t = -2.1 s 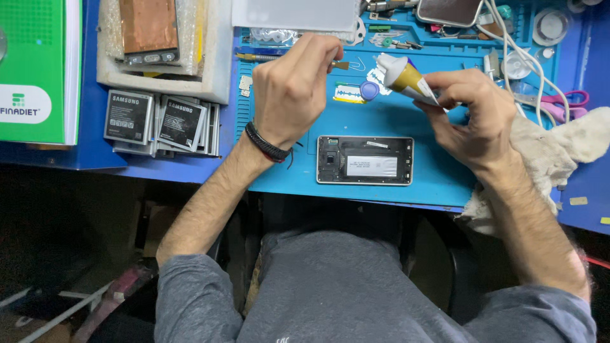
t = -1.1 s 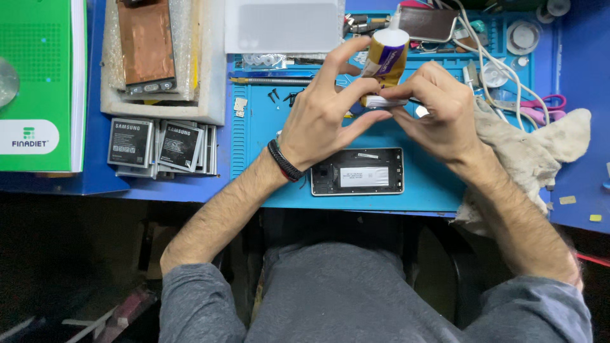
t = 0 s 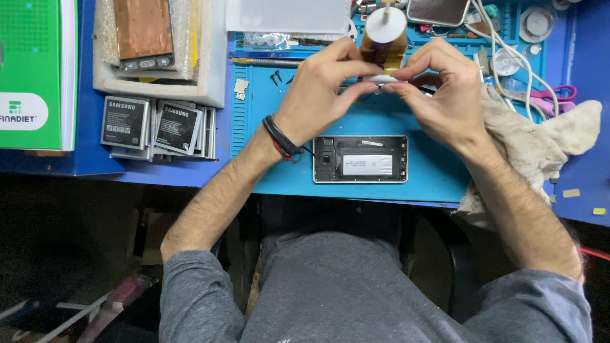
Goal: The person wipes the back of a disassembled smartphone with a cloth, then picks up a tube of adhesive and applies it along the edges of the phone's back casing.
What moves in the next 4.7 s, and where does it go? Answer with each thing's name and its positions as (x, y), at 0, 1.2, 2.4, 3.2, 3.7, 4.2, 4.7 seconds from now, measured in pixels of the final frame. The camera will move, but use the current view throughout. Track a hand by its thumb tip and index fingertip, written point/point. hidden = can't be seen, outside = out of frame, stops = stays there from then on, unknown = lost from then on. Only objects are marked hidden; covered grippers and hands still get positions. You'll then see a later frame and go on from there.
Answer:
gold and purple adhesive tube: (384, 46) (369, 107) (375, 173) (376, 172) (392, 168) (386, 168) (385, 152)
left hand: (377, 86)/(381, 72) (364, 128)/(370, 124) (372, 167)/(367, 165) (361, 148)/(373, 160) (362, 154)/(374, 167) (368, 164)/(386, 172) (377, 167)/(396, 191)
right hand: (384, 80)/(400, 77) (377, 134)/(386, 127) (383, 157)/(397, 157) (384, 151)/(397, 148) (386, 142)/(401, 146) (390, 158)/(392, 146) (406, 150)/(411, 153)

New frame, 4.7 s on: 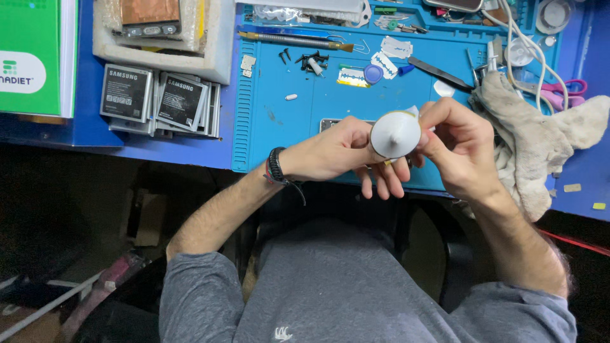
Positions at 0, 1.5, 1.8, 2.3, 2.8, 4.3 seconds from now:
gold and purple adhesive tube: (396, 136) (377, 131) (390, 114) (389, 119) (397, 116) (409, 124)
left hand: (390, 150)/(405, 177) (401, 156)/(400, 159) (407, 139)/(411, 138) (403, 147)/(414, 145) (409, 144)/(410, 169) (415, 148)/(412, 139)
right hand: (418, 136)/(422, 139) (400, 138)/(405, 141) (410, 121)/(442, 102) (416, 147)/(421, 136) (421, 131)/(432, 131) (435, 128)/(415, 114)

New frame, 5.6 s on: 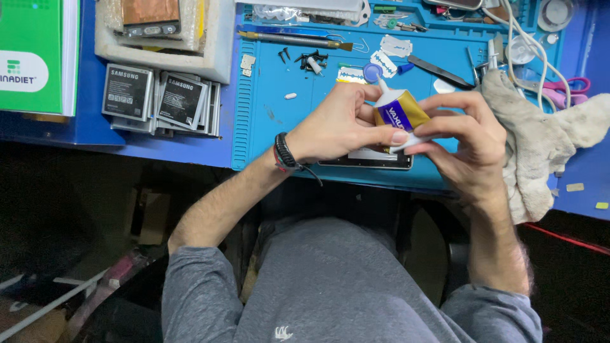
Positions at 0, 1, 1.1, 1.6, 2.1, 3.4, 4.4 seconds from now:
gold and purple adhesive tube: (401, 116) (402, 122) (401, 122) (398, 119) (420, 126) (398, 109) (360, 115)
disassembled black smartphone: (367, 155) (367, 155) (367, 155) (367, 155) (367, 155) (367, 155) (333, 157)
left hand: (406, 140)/(405, 122) (399, 146)/(418, 107) (398, 150)/(408, 111) (400, 142)/(405, 112) (422, 156)/(413, 75) (375, 203)/(379, 184) (376, 173)/(394, 162)
right hand: (407, 146)/(422, 127) (405, 143)/(434, 93) (403, 142)/(411, 100) (405, 134)/(406, 97) (443, 145)/(431, 97) (404, 114)/(390, 90) (368, 119)/(348, 102)

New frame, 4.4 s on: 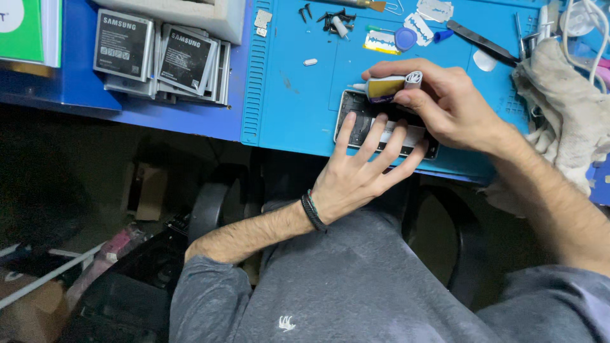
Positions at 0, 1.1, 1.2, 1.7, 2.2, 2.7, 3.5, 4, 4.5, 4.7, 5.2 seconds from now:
gold and purple adhesive tube: (389, 86) (384, 92) (384, 92) (382, 94) (381, 96) (381, 97) (382, 98) (381, 99) (383, 99) stops
right hand: (398, 91)/(376, 71) (393, 92)/(371, 77) (394, 92)/(373, 77) (393, 93)/(370, 78) (392, 94)/(372, 81) (392, 95)/(373, 81) (391, 97)/(373, 83) (390, 100)/(374, 84) (393, 100)/(375, 85) stops

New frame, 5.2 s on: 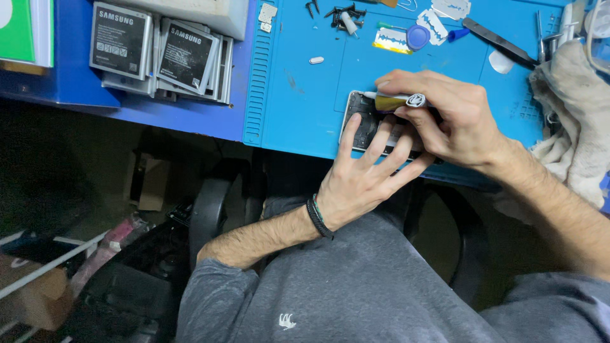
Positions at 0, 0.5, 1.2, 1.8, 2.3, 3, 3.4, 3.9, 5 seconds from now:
gold and purple adhesive tube: (396, 102) (397, 103) (400, 104) (403, 106) (407, 106) (411, 108) (414, 110) (418, 110) (425, 112)
right hand: (405, 101)/(387, 88) (406, 102)/(390, 89) (408, 106)/(393, 90) (410, 107)/(395, 91) (415, 106)/(398, 91) (420, 106)/(403, 95) (424, 107)/(406, 96) (427, 109)/(410, 96) (433, 113)/(418, 99)

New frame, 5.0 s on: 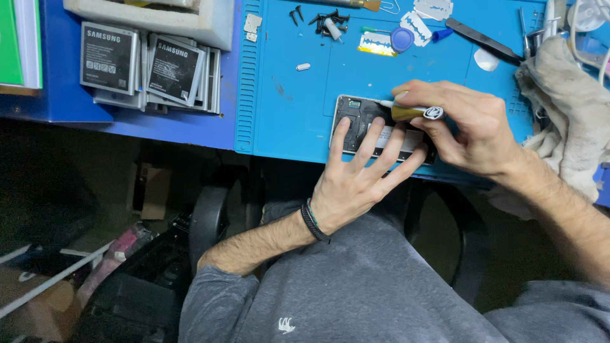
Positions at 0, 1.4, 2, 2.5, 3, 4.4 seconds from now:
gold and purple adhesive tube: (412, 112) (422, 116) (426, 117) (431, 118) (436, 117) (446, 119)
right hand: (420, 113)/(404, 100) (429, 117)/(415, 102) (433, 118)/(419, 103) (437, 118)/(424, 103) (443, 121)/(428, 104) (451, 125)/(438, 106)

